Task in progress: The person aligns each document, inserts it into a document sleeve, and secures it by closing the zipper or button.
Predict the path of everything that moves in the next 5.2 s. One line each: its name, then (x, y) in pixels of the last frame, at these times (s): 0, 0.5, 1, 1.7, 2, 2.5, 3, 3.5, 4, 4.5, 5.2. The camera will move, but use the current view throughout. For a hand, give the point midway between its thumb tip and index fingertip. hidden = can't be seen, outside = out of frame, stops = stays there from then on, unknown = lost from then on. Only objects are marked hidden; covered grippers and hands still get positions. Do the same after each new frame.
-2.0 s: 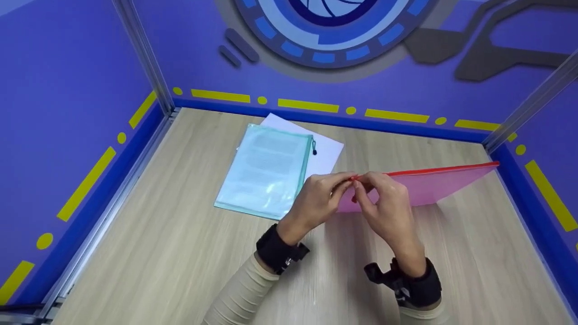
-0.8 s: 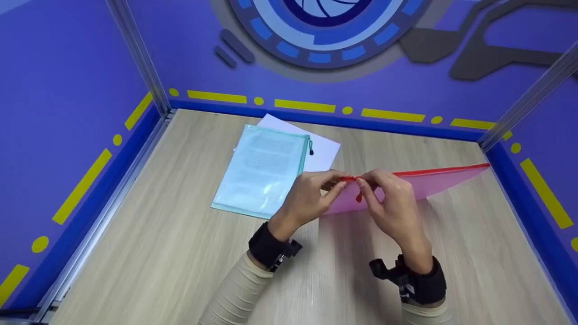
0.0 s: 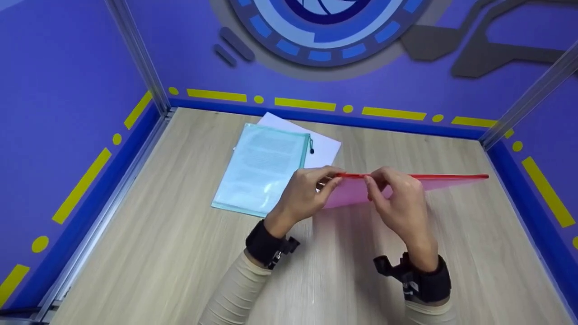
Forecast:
left hand: (346, 181) (344, 180) (344, 179) (342, 177) (341, 176) (338, 175) (337, 176) (342, 182) (345, 190) stops
right hand: (368, 183) (372, 182) (375, 182) (378, 180) (379, 180) (381, 178) (382, 179) (370, 184) (382, 185) stops

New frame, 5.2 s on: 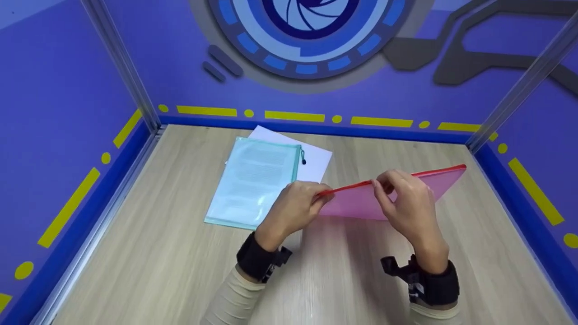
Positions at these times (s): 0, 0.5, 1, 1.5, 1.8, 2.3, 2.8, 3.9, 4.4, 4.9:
pink zipper document sleeve: (383, 197) (380, 199) (378, 197) (376, 197) (375, 199) (372, 198) stops
left hand: (336, 200) (336, 200) (335, 200) (332, 199) (333, 199) (330, 198) (328, 198) (325, 196) stops
right hand: (376, 189) (376, 188) (377, 188) (378, 187) (380, 187) (381, 186) (383, 185) (391, 183) stops

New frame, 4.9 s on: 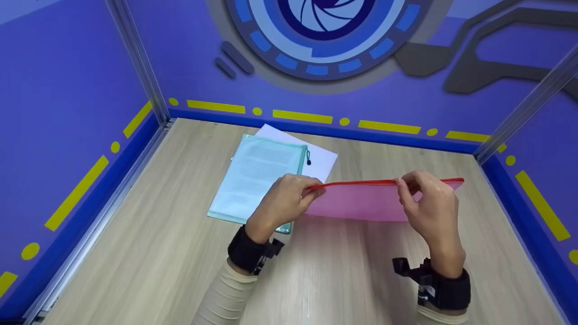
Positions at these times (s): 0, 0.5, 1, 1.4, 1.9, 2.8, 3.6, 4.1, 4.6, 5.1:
left hand: (328, 196) (327, 195) (322, 193) (322, 193) (321, 193) (320, 192) stops
right hand: (401, 186) (404, 185) (406, 184) (408, 184) (412, 184) (419, 183) (427, 182) (437, 182) (448, 182) (458, 180)

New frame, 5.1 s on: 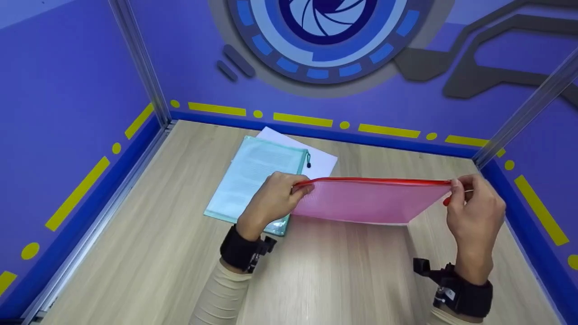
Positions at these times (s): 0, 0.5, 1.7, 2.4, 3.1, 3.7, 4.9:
pink zipper document sleeve: (368, 201) (374, 202) (400, 194) (429, 192) (390, 228) (394, 234) (397, 230)
left hand: (317, 192) (319, 194) (337, 195) (377, 223) unknown
right hand: (457, 184) (476, 183) (415, 183) (414, 185) (368, 207) (356, 214) (362, 211)

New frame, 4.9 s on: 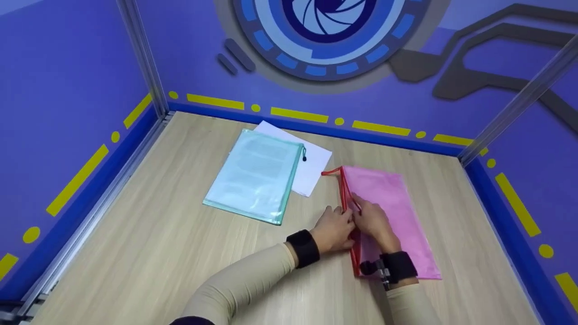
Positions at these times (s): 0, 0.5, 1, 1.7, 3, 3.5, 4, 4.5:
pink zipper document sleeve: (387, 221) (390, 227) (395, 227) (393, 230) (396, 235) (397, 235) stops
white printed text document: (308, 159) (308, 159) (308, 159) (308, 159) (308, 159) (311, 155) (317, 137) (318, 175)
teal zipper document sleeve: (255, 175) (255, 175) (255, 175) (255, 175) (255, 175) (258, 175) (230, 168) (230, 168)
left hand: (354, 235) (364, 231) (378, 241) (377, 241) (308, 189) (306, 184) (304, 148) (275, 125)
right hand: (354, 203) (368, 210) (383, 206) (387, 212) (384, 213) (385, 214) (389, 213) (389, 209)

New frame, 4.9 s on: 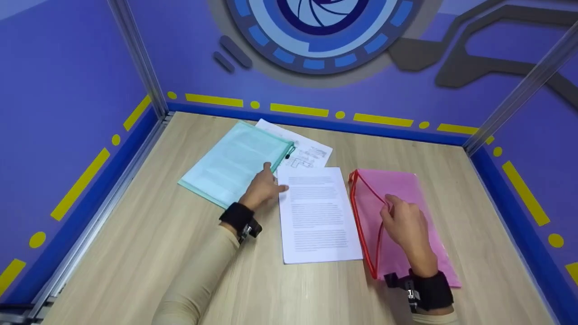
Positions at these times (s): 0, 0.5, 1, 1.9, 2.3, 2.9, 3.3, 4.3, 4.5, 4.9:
pink zipper document sleeve: (401, 226) (398, 226) (400, 223) (401, 223) (397, 226) (396, 226) (388, 229) (360, 229) stops
white printed text document: (318, 214) (317, 215) (311, 230) (305, 216) (326, 220) (330, 220) (335, 224) stops
left hand: (281, 178) (291, 202) (292, 210) (289, 206) (307, 207) (313, 210) (321, 214) (342, 218) (340, 220) (346, 224)
right hand: (387, 204) (384, 205) (388, 203) (384, 203) (375, 217) (373, 213) (366, 210) (343, 208) (338, 211) (343, 209)

